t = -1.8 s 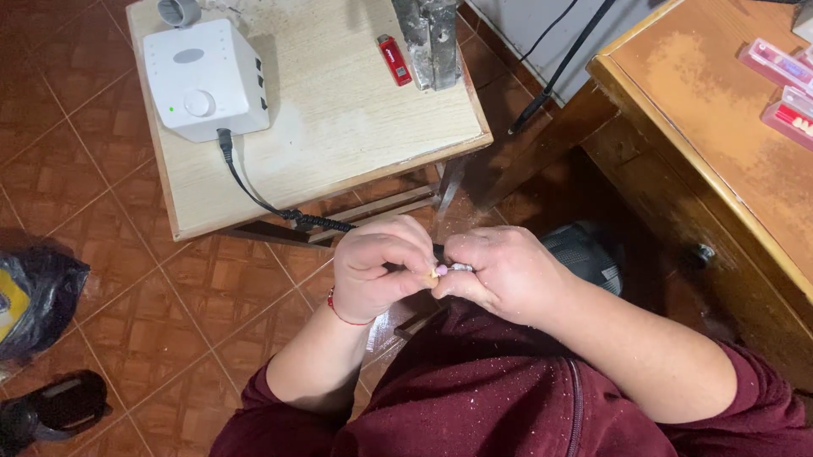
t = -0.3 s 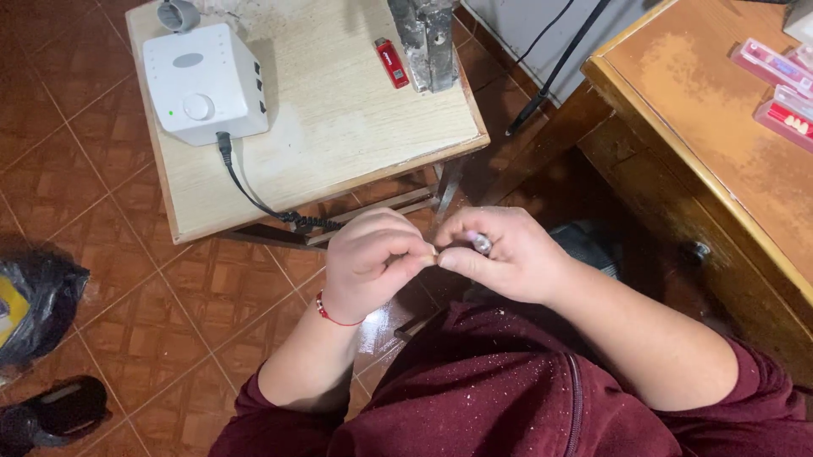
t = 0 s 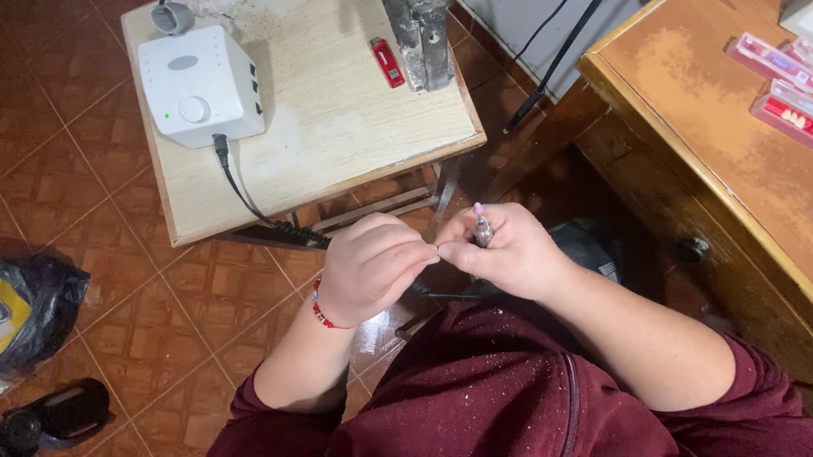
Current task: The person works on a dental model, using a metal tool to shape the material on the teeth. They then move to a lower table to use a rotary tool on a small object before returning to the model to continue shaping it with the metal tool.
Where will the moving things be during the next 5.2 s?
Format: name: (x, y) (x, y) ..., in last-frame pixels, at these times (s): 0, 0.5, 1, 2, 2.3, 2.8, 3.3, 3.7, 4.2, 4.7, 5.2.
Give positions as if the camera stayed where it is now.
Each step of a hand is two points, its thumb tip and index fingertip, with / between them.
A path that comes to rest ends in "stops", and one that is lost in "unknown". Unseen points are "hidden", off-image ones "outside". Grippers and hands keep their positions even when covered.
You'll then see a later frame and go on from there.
dark rotary handpiece with pink bit: (484, 241) (480, 232) (488, 212) (484, 210) (346, 129) (298, 106) (298, 106) hidden hidden hidden hidden
left hand: (433, 263)/(429, 251) (417, 217)/(415, 213) (355, 147)/(356, 150) (477, 259)/(431, 174) (360, 154)/(324, 106) (352, 139)/(343, 134) (358, 133)/(354, 139) (511, 144)/(499, 148) (789, 160)/(788, 154) outside outside
right hand: (446, 255)/(444, 256) (454, 236)/(454, 231) (462, 212)/(457, 209) (467, 175)/(458, 171) (457, 186)/(465, 163) (472, 195)/(488, 187) (552, 254)/(565, 248) outside outside outside outside

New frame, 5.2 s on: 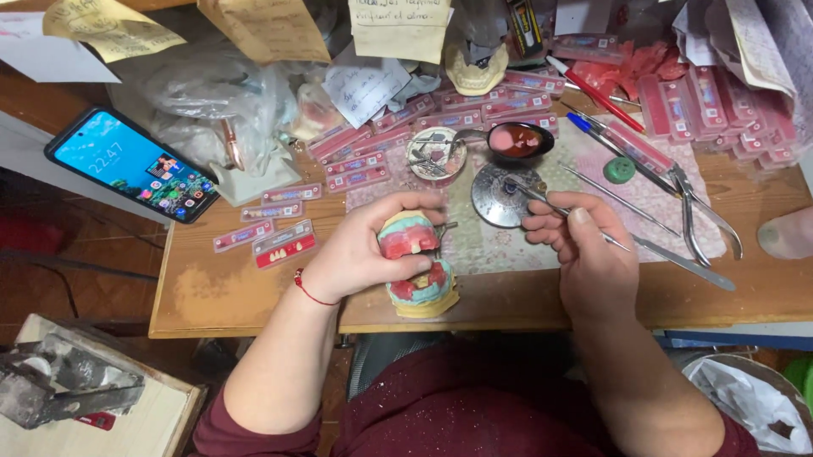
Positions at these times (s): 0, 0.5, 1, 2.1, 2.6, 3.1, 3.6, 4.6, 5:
metal wax spatula: (565, 213) (569, 215) (568, 216) (570, 217) (570, 218) (569, 218) (461, 300) (447, 297) (445, 298)
dental model on hinged articulator: (417, 263) (444, 271) (442, 279) (443, 279) (442, 279) (444, 279) (436, 273) stops
left hand: (426, 267)/(438, 203) (437, 265)/(425, 220) stops
right hand: (578, 210)/(554, 198) (580, 210)/(555, 200) (580, 211)/(556, 200) (581, 213)/(560, 201) (582, 213)/(559, 202) (583, 212)/(559, 201) (487, 310)/(460, 287) (459, 320)/(439, 298) (458, 328)/(437, 300)

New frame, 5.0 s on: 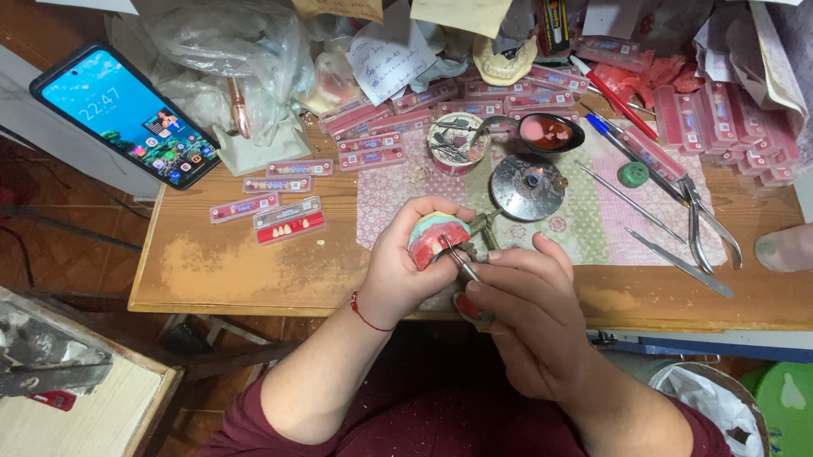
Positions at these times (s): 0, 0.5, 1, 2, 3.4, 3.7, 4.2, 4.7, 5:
metal wax spatula: (483, 287) (633, 171) (600, 212) (519, 305) (588, 263) (643, 185) (675, 212) (596, 225) (596, 223)
dental model on hinged articulator: (460, 260) (469, 268) (471, 269) (465, 268) (468, 268) (468, 266) (468, 264) (454, 263) (374, 265)
left hand: (455, 259)/(453, 211) (465, 260)/(455, 211) (464, 260)/(456, 214) (458, 260)/(454, 213) (462, 258)/(453, 211) (462, 257)/(453, 208) (465, 260)/(453, 196) (449, 239)/(446, 201) (357, 240)/(349, 207)
right hand: (495, 319)/(478, 288) (649, 162)/(624, 156) (628, 203)/(596, 198) (508, 302)/(497, 281) (587, 253)/(570, 245) (639, 179)/(626, 171) (657, 228)/(645, 189) (602, 228)/(595, 217) (456, 359)/(432, 308)

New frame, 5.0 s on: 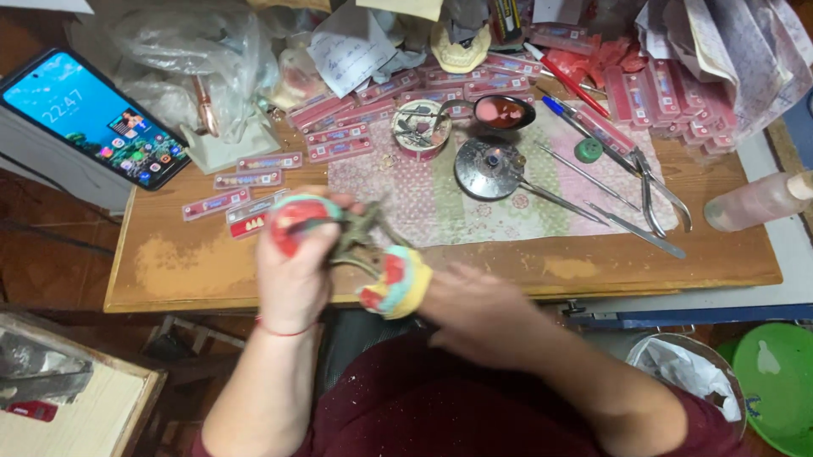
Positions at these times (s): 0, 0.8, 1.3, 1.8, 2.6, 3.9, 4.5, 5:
dental model on hinged articulator: (352, 251) (266, 268) (221, 268) (160, 275) (220, 257) (418, 246) (418, 255) (416, 263)
left hand: (334, 228)/(324, 196) (249, 261)/(234, 232) (202, 258)/(169, 236) (128, 261)/(91, 233) (194, 244)/(166, 211) (427, 235)/(421, 193) (435, 247)/(429, 205) (434, 255)/(429, 210)
right hand: (438, 341)/(412, 292) (528, 305)/(572, 243) (755, 327)/(774, 327) (331, 243)/(341, 234) (338, 229)/(344, 225) (471, 242)/(475, 234) (431, 265)/(440, 267) (428, 271)/(438, 273)

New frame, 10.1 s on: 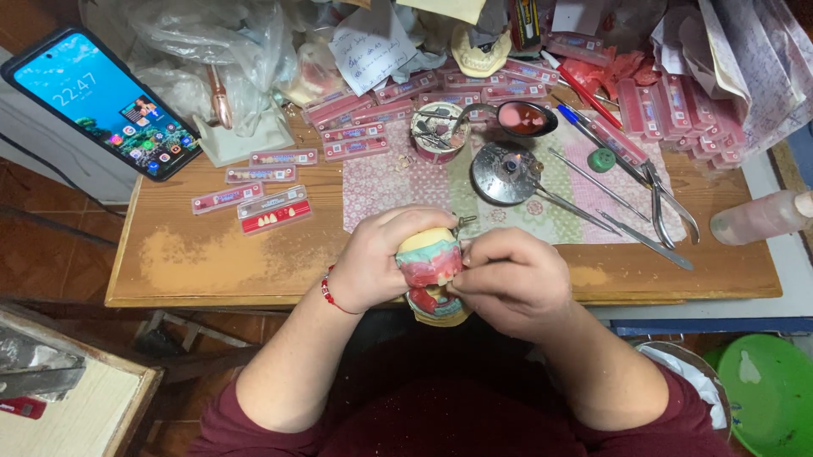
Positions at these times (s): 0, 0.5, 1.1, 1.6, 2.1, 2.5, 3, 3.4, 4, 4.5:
dental model on hinged articulator: (432, 273) (433, 273) (433, 271) (433, 270) (434, 268) (435, 266) (439, 259) (445, 263) (442, 267) (440, 267)
left hand: (453, 273)/(450, 223) (451, 267)/(450, 221) (450, 265)/(448, 220) (451, 263)/(448, 217) (450, 264)/(446, 215) (450, 256)/(448, 213) (438, 260)/(443, 208) (427, 343)/(457, 215) (447, 305)/(457, 232) (447, 305)/(458, 237)
right hand: (452, 290)/(459, 280) (450, 290)/(449, 276) (482, 281)/(468, 258) (492, 302)/(461, 247) (477, 333)/(450, 243) (476, 329)/(475, 215) (450, 314)/(469, 214) (446, 310)/(466, 229) (442, 306)/(465, 244) (444, 307)/(467, 278)

